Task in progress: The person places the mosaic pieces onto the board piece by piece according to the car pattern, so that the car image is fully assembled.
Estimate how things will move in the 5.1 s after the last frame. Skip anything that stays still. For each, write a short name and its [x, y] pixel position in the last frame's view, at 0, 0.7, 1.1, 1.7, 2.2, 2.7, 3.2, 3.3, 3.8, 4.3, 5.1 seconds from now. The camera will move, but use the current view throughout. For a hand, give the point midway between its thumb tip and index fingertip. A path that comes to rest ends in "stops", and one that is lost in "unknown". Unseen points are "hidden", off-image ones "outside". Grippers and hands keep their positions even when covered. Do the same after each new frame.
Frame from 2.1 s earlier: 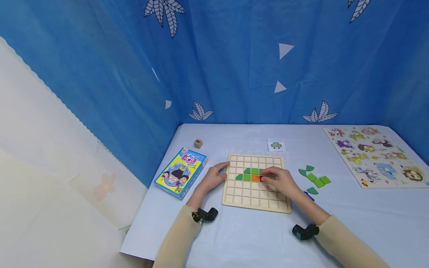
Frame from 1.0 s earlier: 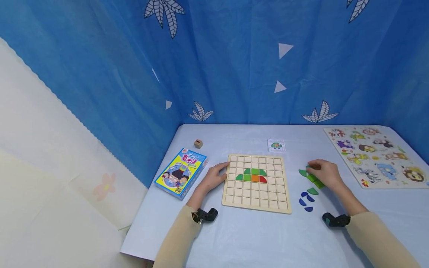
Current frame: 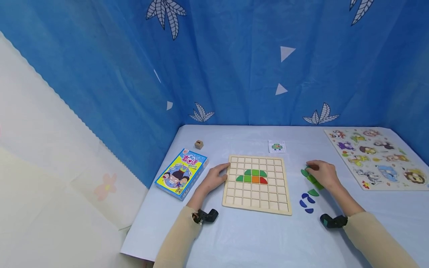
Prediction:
dark green quarter-circle tile: [308, 168] [309, 168] [303, 163] [275, 174] [271, 180] stops
dark green quarter-circle tile: [304, 173] [304, 173] [304, 173] [304, 173] [304, 173] [304, 173] [304, 173] [304, 173] [303, 173] [294, 166] [241, 183]
right hand: [310, 167] [311, 168] [303, 163] [275, 174] [270, 180] [270, 181] [306, 169] [308, 171] [307, 174] [296, 167] [242, 185]

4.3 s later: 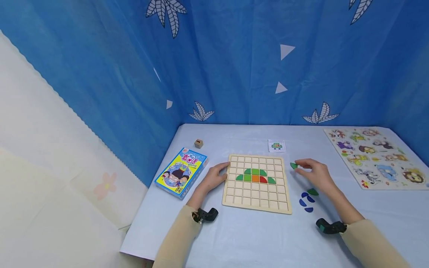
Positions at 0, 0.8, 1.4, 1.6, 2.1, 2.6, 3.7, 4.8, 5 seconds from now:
dark green quarter-circle tile: [294, 165] [241, 182] stops
light green square tile: [312, 178] [312, 178] [312, 178] [312, 178] [312, 178] hidden [312, 177] [248, 181] [247, 183]
right hand: [296, 166] [242, 184] [238, 186] [238, 186] [238, 185] [282, 162] [314, 178] [248, 183] [247, 185]

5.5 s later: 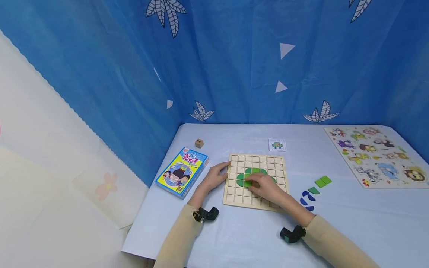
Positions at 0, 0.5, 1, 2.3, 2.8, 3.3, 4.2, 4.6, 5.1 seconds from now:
light green square tile: [326, 179] [326, 179] [325, 181] [326, 180] [299, 169] [260, 181] [256, 184] stops
right hand: [246, 185] [289, 176] [327, 183] [333, 183] [302, 170] [261, 183] [257, 187] [271, 176] [318, 173]

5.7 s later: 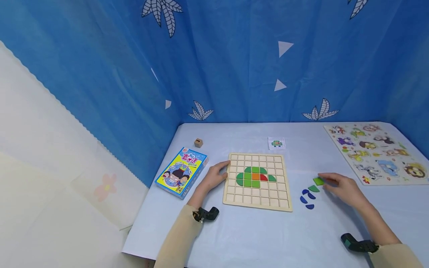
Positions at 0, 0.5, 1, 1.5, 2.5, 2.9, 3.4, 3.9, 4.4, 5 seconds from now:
light green square tile: [318, 181] [317, 181] [300, 172] [267, 182] [264, 185] stops
dark green quarter-circle tile: [314, 188] [314, 188] [314, 188] [314, 188] [314, 188] [314, 188] [313, 189] [312, 187] [297, 174] [271, 183]
right hand: [324, 182] [323, 183] [303, 173] [270, 183] [268, 185] [310, 180] [317, 190] [314, 189] [295, 177] [269, 185]

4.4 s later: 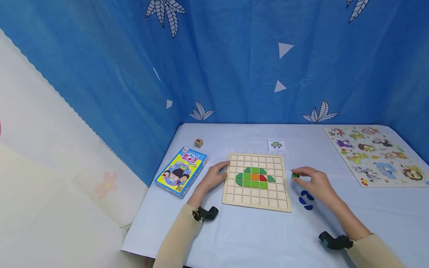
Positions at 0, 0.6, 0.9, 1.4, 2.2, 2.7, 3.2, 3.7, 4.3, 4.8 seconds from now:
dark green quarter-circle tile: [296, 175] [271, 183] stops
blue semicircle tile: [304, 193] [304, 193] [304, 193] [304, 193] [304, 193] [303, 190] [303, 186] [273, 173] [247, 187] [245, 190]
right hand: [294, 177] [269, 185] [269, 186] [269, 187] [302, 189] [305, 191] [305, 188] [275, 174] [248, 189] [245, 191]

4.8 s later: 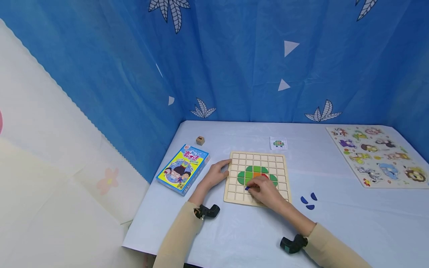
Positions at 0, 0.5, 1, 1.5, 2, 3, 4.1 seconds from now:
blue semicircle tile: [304, 200] [304, 200] [304, 200] [304, 200] [304, 199] [248, 189] [246, 191]
right hand: [247, 190] [246, 190] [270, 185] [302, 196] [303, 200] [246, 193] [245, 194]

